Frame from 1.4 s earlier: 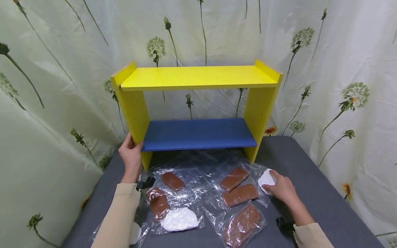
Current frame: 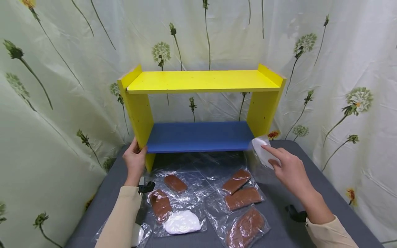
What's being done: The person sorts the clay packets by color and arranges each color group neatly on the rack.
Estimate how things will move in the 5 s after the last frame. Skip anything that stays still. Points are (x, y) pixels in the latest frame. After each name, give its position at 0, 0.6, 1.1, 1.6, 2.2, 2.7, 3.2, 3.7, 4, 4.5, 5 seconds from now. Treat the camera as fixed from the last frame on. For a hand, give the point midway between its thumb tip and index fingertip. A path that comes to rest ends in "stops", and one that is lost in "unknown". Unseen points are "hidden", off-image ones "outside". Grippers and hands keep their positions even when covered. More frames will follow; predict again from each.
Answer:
white clay packet in clear bag: (264, 152) (246, 139) (238, 114) (237, 89) (246, 57) (248, 75) (249, 73) (252, 73) (251, 73) (253, 74) (256, 75)
right hand: (266, 155) (251, 137) (245, 116) (242, 92) (252, 60) (253, 70) (247, 79) (250, 78) (250, 78) (254, 80) (248, 98)

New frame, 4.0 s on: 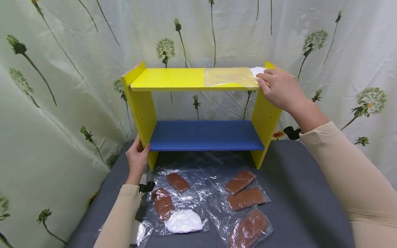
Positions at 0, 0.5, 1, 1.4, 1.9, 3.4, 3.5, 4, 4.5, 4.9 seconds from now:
right hand: (257, 76) (261, 79) (254, 97) (241, 119) (226, 145) (186, 200) (185, 202) (181, 217) (181, 225) (183, 225)

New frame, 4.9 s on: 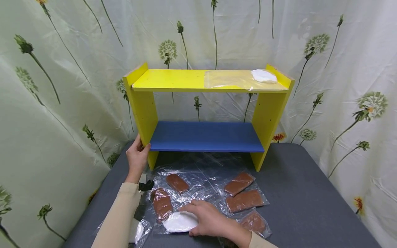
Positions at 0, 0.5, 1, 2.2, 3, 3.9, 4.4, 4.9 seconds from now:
oval white clay packet in clear bag: (181, 221) (182, 217) (181, 210) (184, 206) (185, 192) (186, 157) (191, 131) (202, 90)
right hand: (182, 224) (183, 217) (183, 210) (188, 206) (192, 191) (197, 160) (205, 137) (214, 97)

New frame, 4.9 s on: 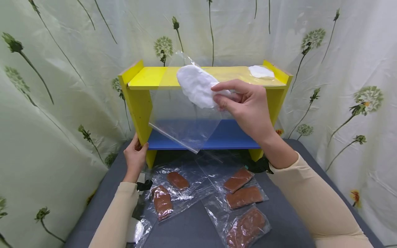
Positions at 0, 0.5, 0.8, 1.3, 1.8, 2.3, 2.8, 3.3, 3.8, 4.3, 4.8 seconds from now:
oval white clay packet in clear bag: (200, 87) (212, 41) (229, 31) (236, 42) (235, 62) (233, 71) (230, 74) stops
right hand: (212, 95) (224, 49) (239, 38) (242, 46) (238, 62) (235, 72) (232, 77) (233, 77) (241, 65) (261, 83) (280, 110)

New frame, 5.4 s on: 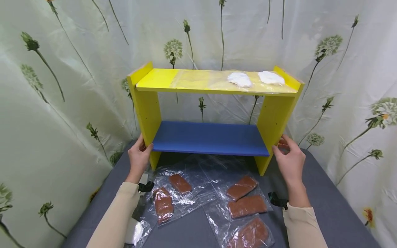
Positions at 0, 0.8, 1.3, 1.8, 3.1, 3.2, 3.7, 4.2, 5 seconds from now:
rectangular white clay packet in clear bag: (143, 179) (143, 179) (143, 179) (143, 179) (140, 184) (140, 184) (140, 182) (139, 180) (150, 168)
left hand: (146, 137) (146, 137) (144, 143) (139, 163) (136, 183) (136, 183) (138, 181) (136, 177) (146, 166)
right hand: (276, 139) (270, 147) stops

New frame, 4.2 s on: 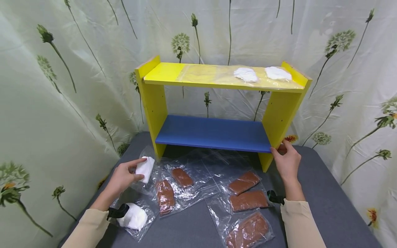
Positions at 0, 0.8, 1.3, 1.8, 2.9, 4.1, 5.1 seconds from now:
rectangular white clay packet in clear bag: (145, 169) (155, 157) (162, 147) (170, 137) (177, 78) (170, 68) (171, 68)
left hand: (142, 168) (151, 158) (156, 148) (164, 139) (170, 77) (164, 57) (164, 70)

